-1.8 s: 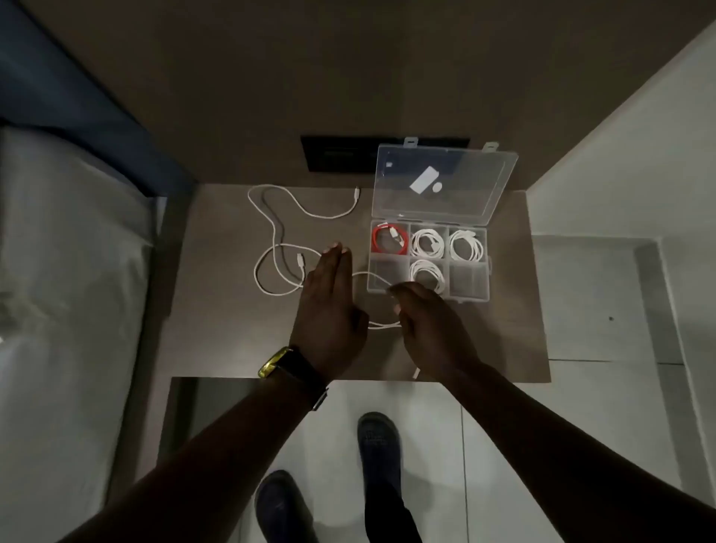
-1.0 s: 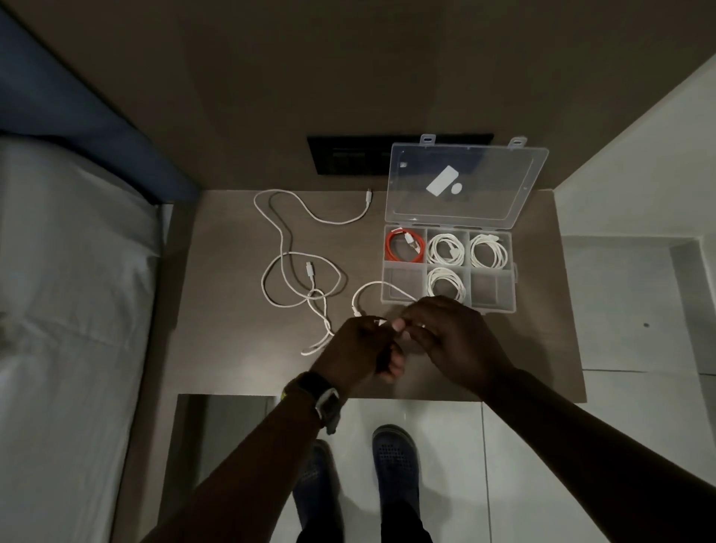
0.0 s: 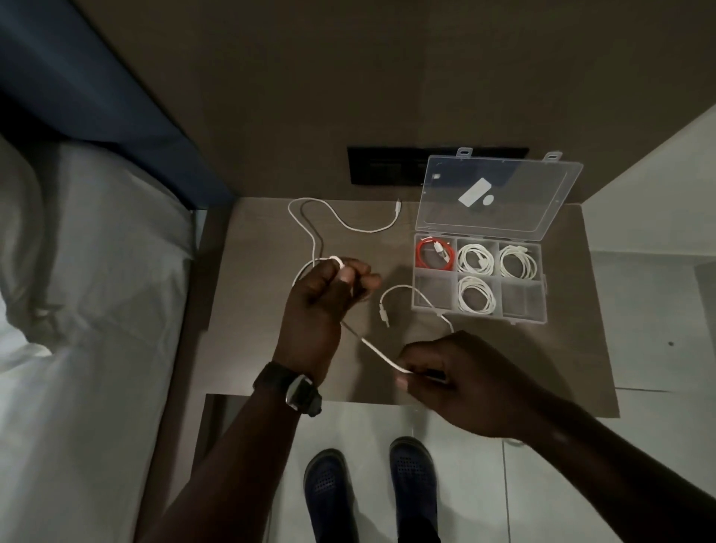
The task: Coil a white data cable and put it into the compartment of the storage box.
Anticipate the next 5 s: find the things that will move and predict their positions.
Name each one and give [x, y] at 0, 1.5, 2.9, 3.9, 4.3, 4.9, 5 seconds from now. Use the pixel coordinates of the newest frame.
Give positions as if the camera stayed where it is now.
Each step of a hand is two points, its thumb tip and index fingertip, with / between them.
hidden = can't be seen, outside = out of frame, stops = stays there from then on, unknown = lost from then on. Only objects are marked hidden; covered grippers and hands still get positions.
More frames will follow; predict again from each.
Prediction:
white data cable: [378, 349] [420, 304] [369, 303] [426, 336] [446, 371] [454, 366] [447, 358]
left hand: [345, 270]/[364, 271] [409, 303]/[422, 328] [357, 255]/[377, 266] [428, 314]/[426, 341] [443, 321]/[455, 365] [444, 333]/[455, 364] [432, 328]/[448, 355]
right hand: [398, 376]/[417, 383] [489, 236]/[485, 244] [411, 390]/[408, 393] [453, 344]/[448, 344] [444, 330]/[450, 332] [456, 312]/[451, 325] [460, 324]/[440, 330]

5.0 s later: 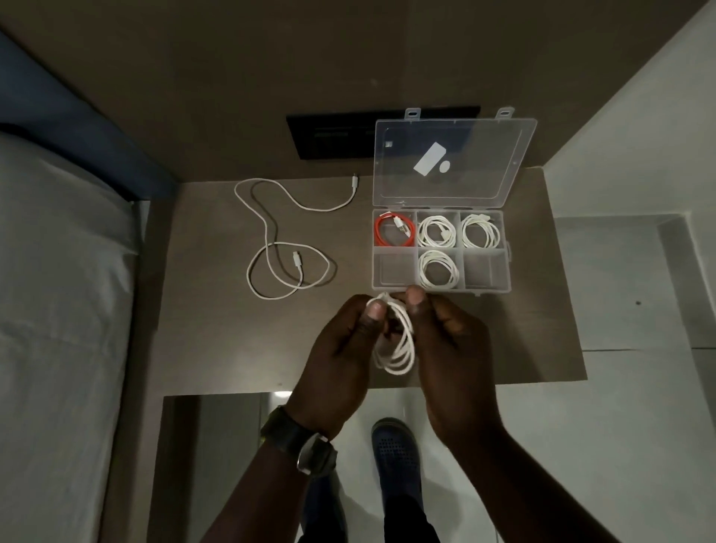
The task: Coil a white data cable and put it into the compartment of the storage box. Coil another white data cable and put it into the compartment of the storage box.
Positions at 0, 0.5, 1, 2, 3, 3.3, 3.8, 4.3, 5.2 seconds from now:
white data cable: [393, 335] [410, 306] [397, 266] [399, 279] [391, 281] stops
white data cable: [274, 237] [274, 237] [274, 237] [274, 237] [269, 240] [270, 245] [322, 271] [354, 247] [358, 248]
left hand: [377, 304]/[397, 332] [396, 287]/[405, 297] [383, 261]/[385, 257] [390, 283]/[391, 268] [313, 275]/[314, 259] [315, 285]/[320, 288] [309, 280]/[316, 304] [301, 294]/[303, 307] [311, 341]/[317, 358]
right hand: [407, 297]/[387, 306] [422, 295]/[413, 287] [406, 253]/[404, 252] [406, 293]/[408, 271] [402, 278]/[393, 265] [364, 289]/[350, 276] [378, 235]/[372, 241] [477, 186]/[479, 171] [400, 195]/[403, 196]

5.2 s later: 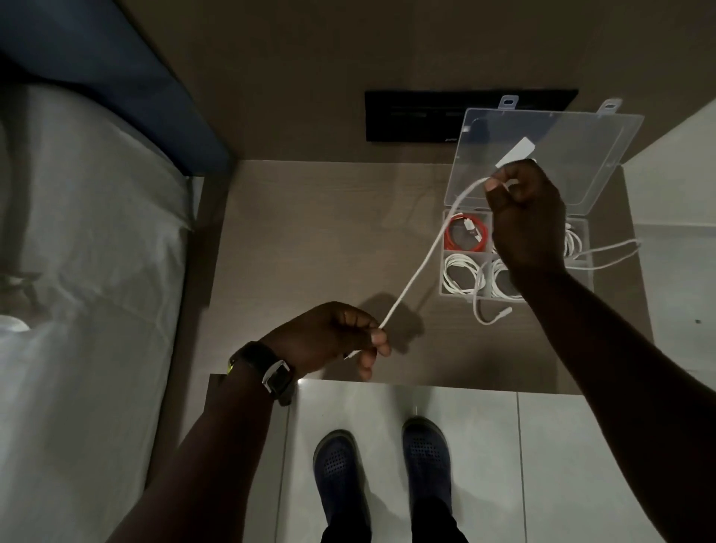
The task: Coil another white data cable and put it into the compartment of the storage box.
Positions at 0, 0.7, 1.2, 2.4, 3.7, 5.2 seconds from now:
white data cable: [442, 235] [386, 292] [384, 280] [404, 280] [400, 291] [409, 310]
left hand: [382, 331]/[386, 349] [367, 263]/[377, 268] [366, 251]/[376, 237] [377, 251]/[391, 243] [384, 250]/[407, 249] [400, 276]/[412, 272]
right hand: [487, 182]/[488, 184] [411, 286]/[415, 297] [408, 279]/[401, 282] [425, 301]/[427, 319] [431, 333]/[419, 326] [436, 381]/[422, 354]

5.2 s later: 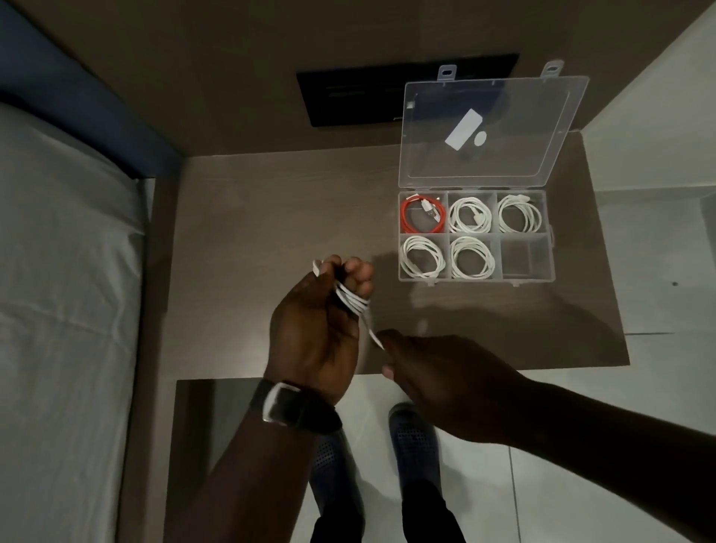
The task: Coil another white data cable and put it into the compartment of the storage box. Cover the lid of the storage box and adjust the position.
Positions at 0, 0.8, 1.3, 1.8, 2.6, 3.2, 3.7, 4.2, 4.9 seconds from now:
white data cable: [351, 300] [400, 349] [416, 350] [435, 339] [543, 261] [531, 258] stops
left hand: [337, 266]/[349, 261] [391, 327]/[407, 345] [410, 330]/[431, 353] [431, 328]/[443, 335] [519, 245]/[516, 247] [500, 248]/[504, 246] [516, 257]/[518, 237] [516, 264]/[512, 247] [448, 190]/[456, 188]
right hand: [383, 370]/[372, 343] [380, 363]/[366, 325] [413, 285]/[421, 319] [437, 280]/[426, 299] [558, 251]/[552, 249] [533, 247]/[535, 245] [536, 281]/[536, 267] [525, 277]/[555, 267] [566, 196]/[569, 189]

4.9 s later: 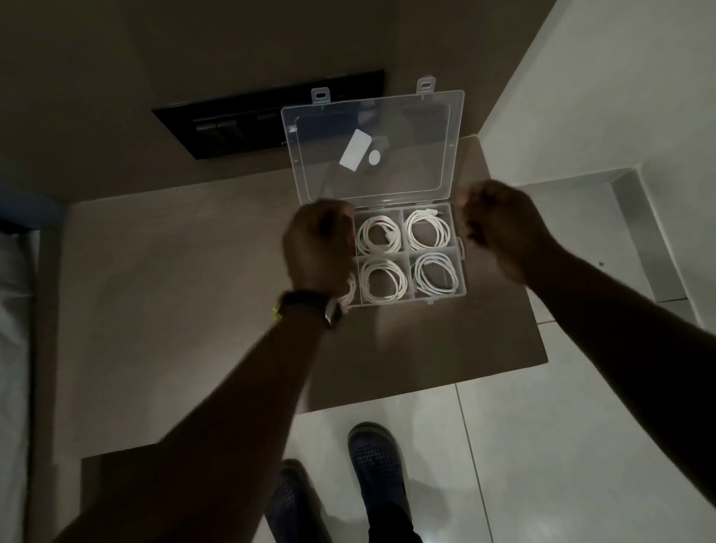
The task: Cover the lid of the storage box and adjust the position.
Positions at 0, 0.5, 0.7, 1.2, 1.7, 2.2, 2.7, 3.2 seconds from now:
clear plastic storage box with hinged lid: [381, 242] [379, 248] [383, 258] [383, 258] [382, 252] [369, 247] [353, 195] [352, 194]
left hand: [342, 216]/[350, 213] [275, 194]/[289, 199] [305, 285]/[301, 263] [355, 314]/[324, 270] [349, 308]/[320, 271] [292, 292]/[296, 270] [284, 227]/[278, 215] [278, 225]/[279, 214]
right hand: [460, 208]/[459, 202] [482, 169]/[482, 169] [463, 278]/[466, 267] [436, 306]/[454, 268] [432, 297]/[452, 273] [445, 259]/[434, 245] [424, 218]/[422, 205] [424, 217]/[424, 203]

